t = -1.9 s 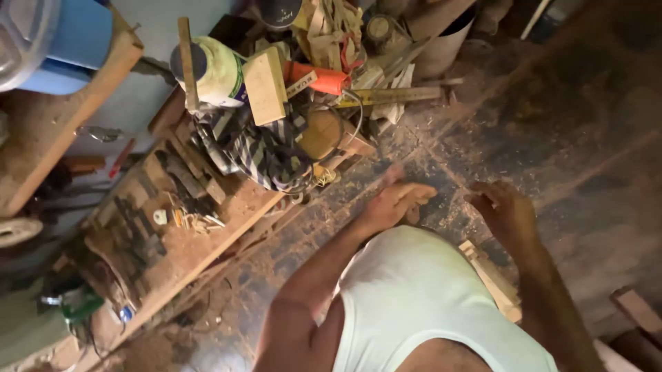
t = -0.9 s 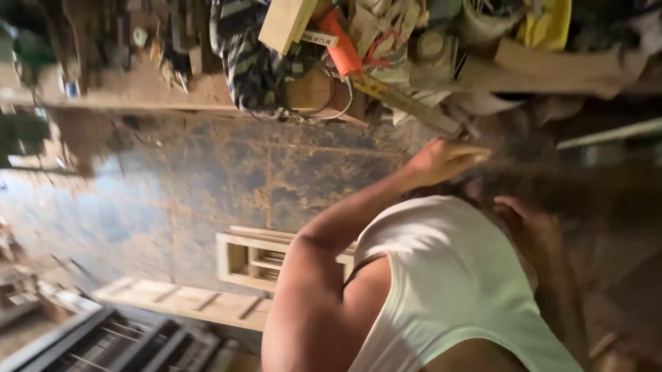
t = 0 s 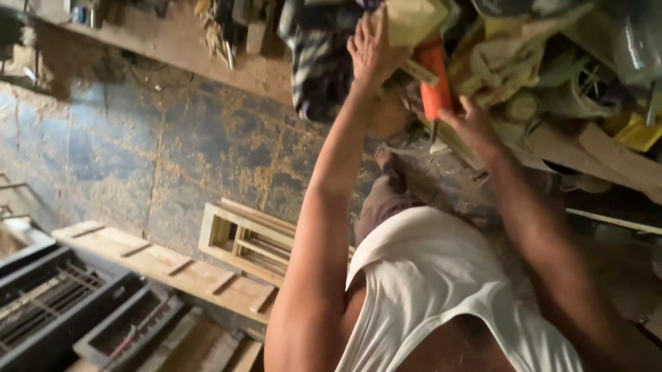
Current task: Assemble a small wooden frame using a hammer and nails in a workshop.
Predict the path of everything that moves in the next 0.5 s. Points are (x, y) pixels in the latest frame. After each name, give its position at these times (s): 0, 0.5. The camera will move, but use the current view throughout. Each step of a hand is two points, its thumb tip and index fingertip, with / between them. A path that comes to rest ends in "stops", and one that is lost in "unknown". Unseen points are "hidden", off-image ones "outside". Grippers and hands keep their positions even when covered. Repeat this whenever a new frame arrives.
orange angle grinder: (432, 70) (421, 61)
pale wooden block: (412, 23) (392, 19)
right hand: (442, 114)/(457, 98) (402, 107)/(426, 82)

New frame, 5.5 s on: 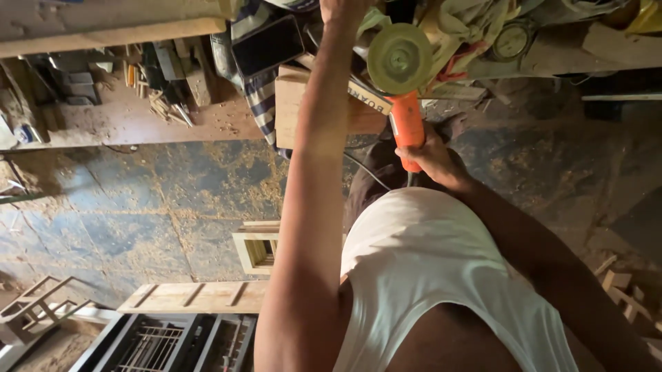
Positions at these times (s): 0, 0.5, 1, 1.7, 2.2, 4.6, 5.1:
orange angle grinder: (403, 100) (407, 97) (409, 97) (424, 95) (421, 103) (402, 91) (398, 65)
white plastic bag: (370, 25) (370, 25) (370, 25) (374, 2) (372, 11) hidden (296, 273)
right hand: (400, 150)/(404, 128) (402, 147)/(405, 127) (404, 148)/(408, 124) (413, 151)/(419, 127) (415, 157)/(419, 130) (387, 110)/(391, 96) (399, 138)/(399, 117)

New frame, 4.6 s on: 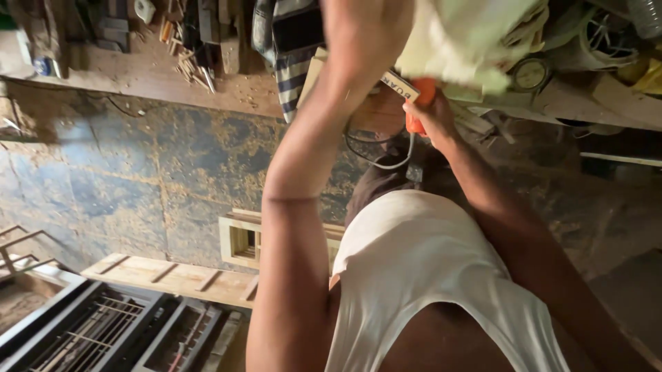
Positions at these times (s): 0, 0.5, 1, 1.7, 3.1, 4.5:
orange angle grinder: (422, 93) (424, 67) (418, 87) stops
white plastic bag: hidden (315, 183) (275, 230) (234, 239) (272, 187) (227, 235)
right hand: (406, 104)/(412, 94) (412, 134)/(415, 115) (396, 183)/(374, 153) (268, 235)/(259, 231) (275, 170)/(268, 169) (279, 181)/(270, 181)

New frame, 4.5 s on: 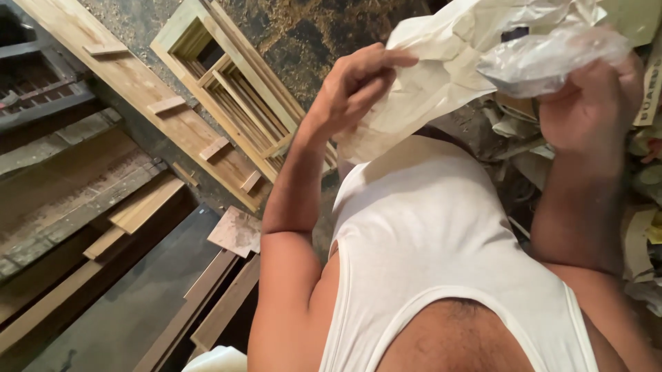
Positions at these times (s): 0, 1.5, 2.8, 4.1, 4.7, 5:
white plastic bag: (445, 67) outside (578, 21) (580, 334) (579, 310) (594, 262)
left hand: (389, 76)/(411, 62) (336, 17)/outside (410, 54)/(424, 22) (534, 292)/(547, 266) (539, 274)/(557, 282) (557, 248)/(585, 239)
right hand: (579, 73)/(572, 61) (414, 15)/(404, 2) (468, 55)/(480, 23) (531, 303)/(552, 275) (540, 284)/(545, 267) (561, 248)/(547, 242)

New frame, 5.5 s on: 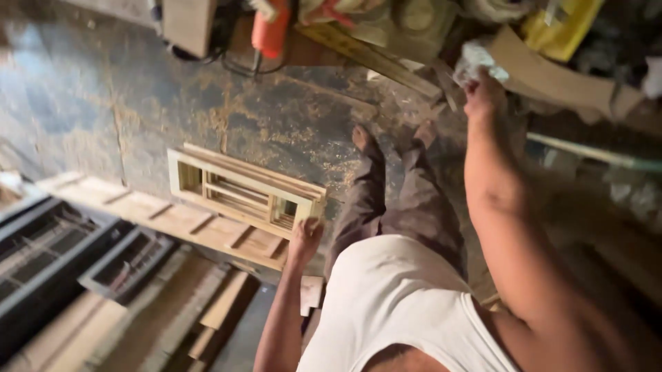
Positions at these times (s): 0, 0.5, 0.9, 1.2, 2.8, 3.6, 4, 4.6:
pale wooden block: (188, 25) (188, 25) (188, 25) (188, 25) outside outside outside outside
wood strip printed BOARDS: (263, 7) (263, 7) (263, 7) (263, 7) hidden outside outside outside
left hand: (321, 224)/(316, 218) (318, 250)/(317, 247) (286, 224)/(287, 219) (220, 164)/(217, 155) outside outside outside outside
right hand: (485, 65)/(481, 71) (466, 94)/(470, 94) (333, 112)/(338, 117) (250, 62)/(262, 61) unknown

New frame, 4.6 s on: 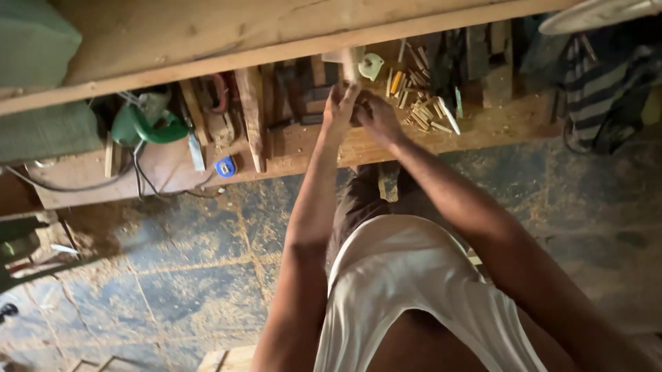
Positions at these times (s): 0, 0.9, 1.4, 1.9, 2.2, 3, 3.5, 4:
wood strip printed BOARDS: (351, 67) (328, 83) (336, 76) stops
striped cloth: (608, 95) (608, 95) (608, 95) (608, 95) (608, 95) (641, 78) outside outside
bunch of small wooden dowels: (419, 98) (419, 98) (419, 98) (416, 78) (417, 87) stops
white pen: (449, 116) (449, 116) (445, 113) (426, 99) (440, 104) stops
left hand: (353, 89)/(348, 78) (330, 123)/(313, 106) (423, 146)/(424, 107) (420, 108)/(417, 75) (395, 126)/(395, 104) (591, 162)/(599, 144) outside outside
right hand: (360, 104)/(360, 98) (478, 65)/(494, 44) (461, 108)/(463, 104) (432, 116)/(435, 112) (464, 127)/(472, 116) (630, 111)/(647, 93) outside outside

